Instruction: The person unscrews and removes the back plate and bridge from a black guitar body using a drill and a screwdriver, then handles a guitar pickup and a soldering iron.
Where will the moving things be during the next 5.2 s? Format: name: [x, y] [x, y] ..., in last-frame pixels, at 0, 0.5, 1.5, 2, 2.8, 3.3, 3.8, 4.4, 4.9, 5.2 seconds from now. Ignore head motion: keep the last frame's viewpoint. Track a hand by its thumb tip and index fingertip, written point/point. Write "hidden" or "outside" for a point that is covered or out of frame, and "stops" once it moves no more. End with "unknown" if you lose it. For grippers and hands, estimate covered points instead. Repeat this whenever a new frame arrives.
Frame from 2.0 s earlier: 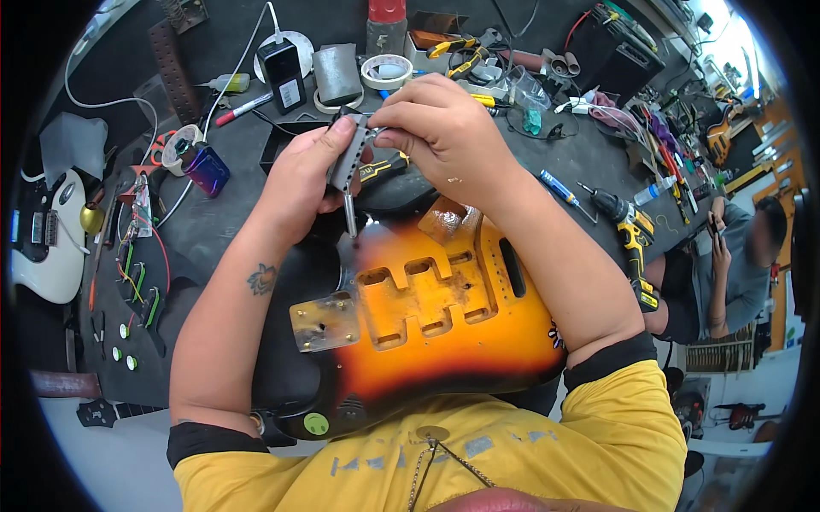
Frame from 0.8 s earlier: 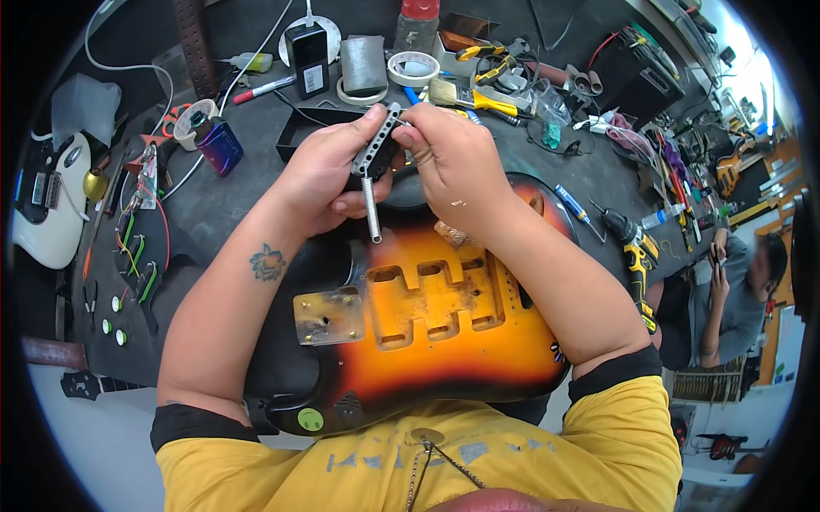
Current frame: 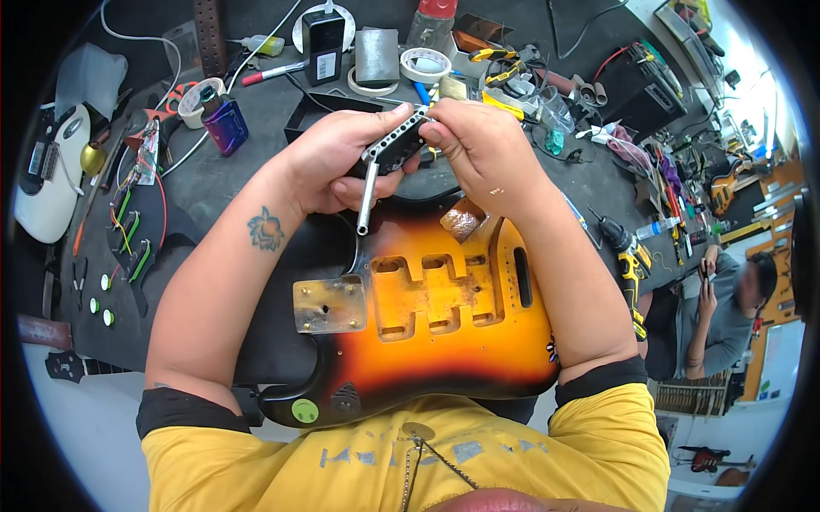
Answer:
metal tremolo bridge with arm: [395, 141] [393, 131] [393, 127] [406, 138] [399, 130] [378, 120] [379, 118] [383, 118] [396, 128] [400, 133]
left hand: [399, 99]/[410, 160] [395, 98]/[416, 152] [383, 88]/[415, 135] [398, 93]/[423, 142] [391, 90]/[421, 137] [357, 83]/[393, 117] [361, 85]/[404, 117] [364, 86]/[404, 119] [388, 94]/[415, 136] [386, 91]/[416, 132]
right hand: [418, 132]/[438, 130] [413, 121]/[438, 115] [433, 124]/[447, 115] [438, 124]/[437, 105] [437, 122]/[447, 114] [397, 161]/[411, 145] [399, 141]/[407, 132] [397, 147]/[413, 145] [479, 81]/[469, 86] [425, 117]/[437, 92]

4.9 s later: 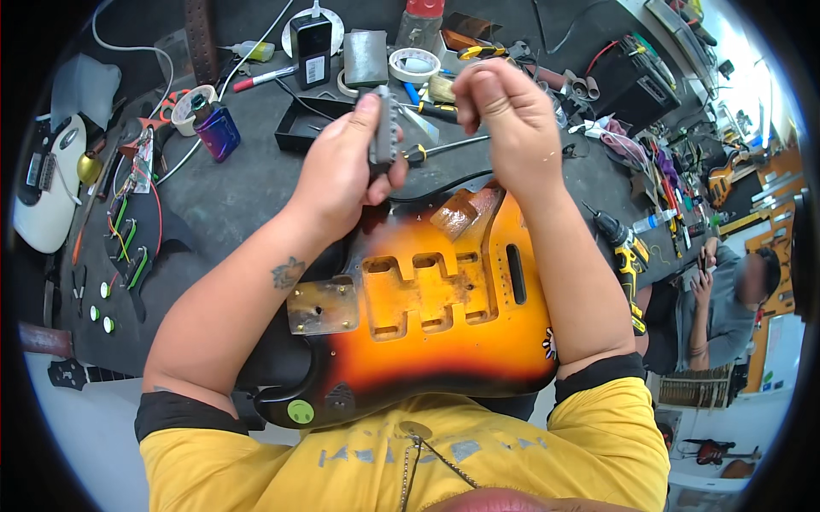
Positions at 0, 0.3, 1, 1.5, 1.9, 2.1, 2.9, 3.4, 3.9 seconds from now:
metal tremolo bridge with arm: [383, 128] [387, 133] [393, 143] [395, 134] [382, 132] [392, 134] [390, 140] [386, 140] [383, 131]
left hand: [373, 95]/[403, 135] [371, 92]/[403, 131] [390, 101]/[408, 155] [378, 92]/[405, 133] [371, 94]/[397, 129] [385, 94]/[406, 134] [387, 98]/[407, 119] [382, 104]/[409, 102] [384, 101]/[408, 101]
right hand: [462, 77]/[453, 83] [411, 116]/[422, 90] [428, 127]/[429, 117] [420, 123]/[425, 117] [401, 135]/[418, 136] [419, 127]/[423, 123] [414, 118]/[417, 109] [405, 125]/[417, 128] [416, 119]/[433, 125]

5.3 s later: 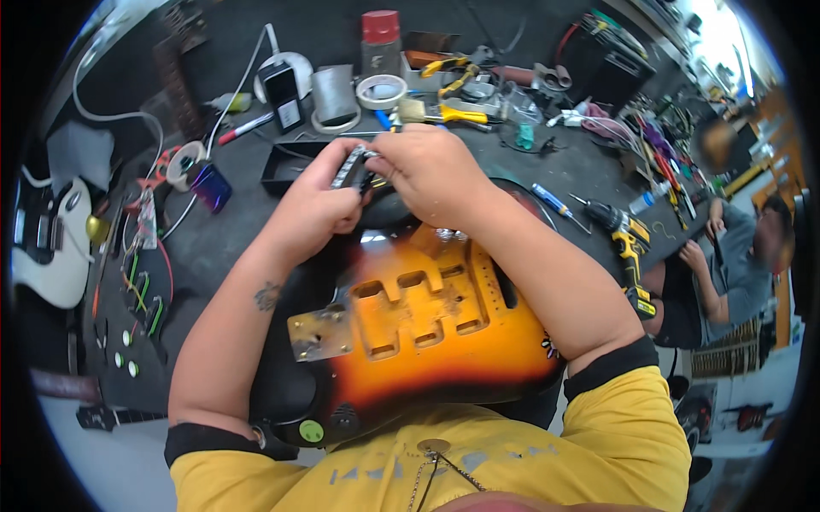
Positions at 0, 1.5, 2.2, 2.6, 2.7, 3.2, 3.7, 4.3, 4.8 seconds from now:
metal tremolo bridge with arm: [352, 170] [320, 158] [302, 168] [318, 158] [316, 157] [323, 149] [320, 156] stops
left hand: [351, 208]/[372, 152] [354, 174]/[335, 111] [293, 167]/[301, 142] [303, 176]/[296, 140] [301, 172]/[290, 136] [299, 164]/[282, 138] [306, 163]/[292, 135] [295, 162]/[286, 133] [259, 241]/[256, 193]
right hand: [370, 167]/[381, 162] [406, 176]/[393, 161] [410, 174]/[411, 162] [400, 177]/[403, 168] [401, 177]/[404, 168] [404, 174]/[406, 162] [500, 128]/[492, 115] [492, 388]/[448, 355] [527, 348]/[544, 302]

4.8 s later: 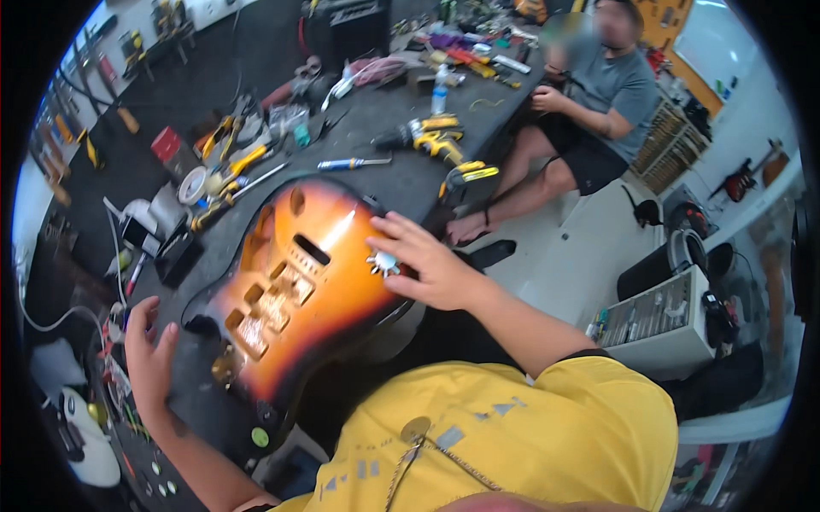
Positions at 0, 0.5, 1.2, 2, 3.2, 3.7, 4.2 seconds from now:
left hand: [172, 334]/[155, 306] [332, 455]/[322, 458] [272, 450]/[262, 421] [207, 403]/[193, 389] [136, 393]/[137, 398] [139, 404]/[137, 402] [179, 390]/[176, 387]
right hand: [388, 285]/[371, 241] [384, 262]/[376, 237] [424, 240]/[416, 223] [402, 278]/[388, 264] [399, 324]/[399, 314] stops

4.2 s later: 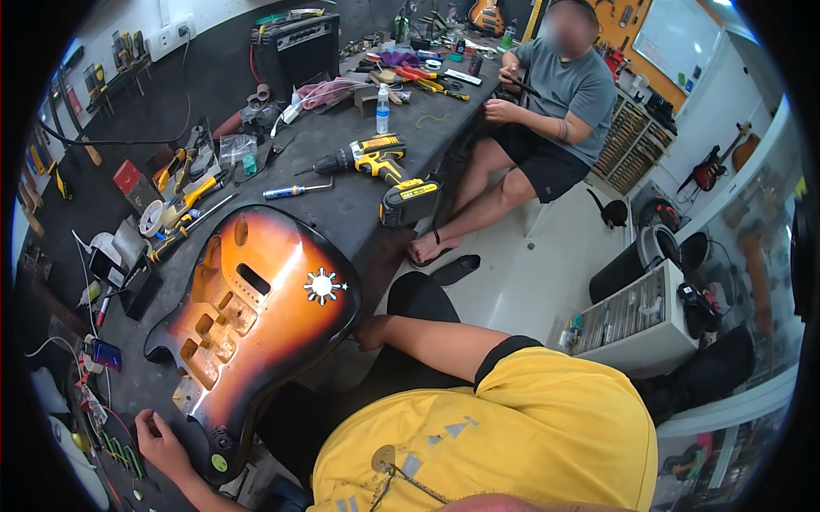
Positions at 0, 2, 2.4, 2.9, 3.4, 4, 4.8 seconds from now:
yellow and black cordless drill: [378, 160] [378, 160] [378, 160] [378, 160] [378, 160] [378, 160] [396, 126]
left hand: [151, 414]/[148, 411] [169, 407]/[166, 406] [170, 405]/[163, 399] [168, 414]/[157, 394] [170, 414]/[167, 405] stops
right hand: [360, 349]/[364, 343] outside [334, 346]/[335, 349] [333, 212]/[327, 209] [324, 228]/[321, 220] [328, 230]/[325, 222] [394, 155]/[422, 114]

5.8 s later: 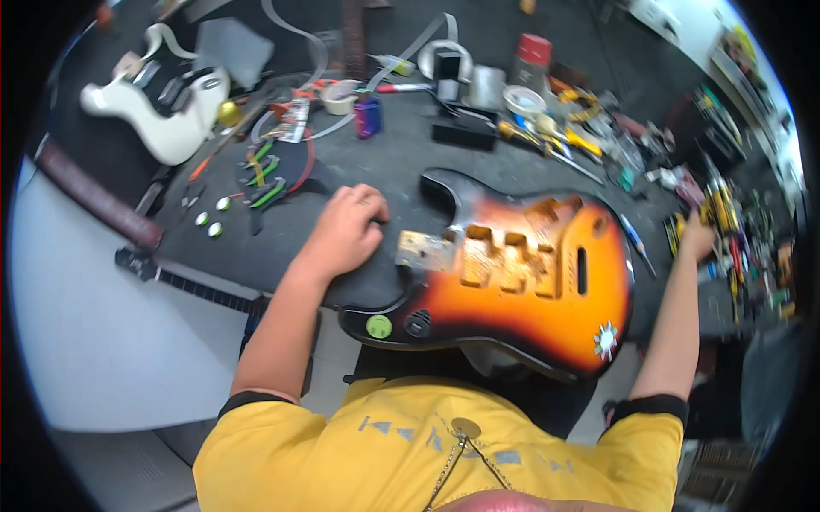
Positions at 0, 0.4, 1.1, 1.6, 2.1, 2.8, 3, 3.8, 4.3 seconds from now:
corded soldering iron with black and orange handle: hidden hidden hidden hidden hidden hidden hidden [773, 335] [738, 319]
left hand: [366, 229]/[374, 219] [356, 227]/[366, 217] [370, 224]/[379, 209] [362, 231]/[374, 215] [374, 228]/[395, 202] [381, 232]/[389, 219] [375, 230]/[384, 218] [367, 229]/[374, 218] [369, 227]/[376, 217]
right hand: [690, 205]/[700, 221] [669, 240]/[684, 239] [665, 264]/[667, 259] [669, 262]/[671, 258] [673, 266]/[674, 262] [663, 263]/[665, 260] [656, 262]/[659, 258] [669, 358]/[677, 354] [727, 353]/[749, 337]

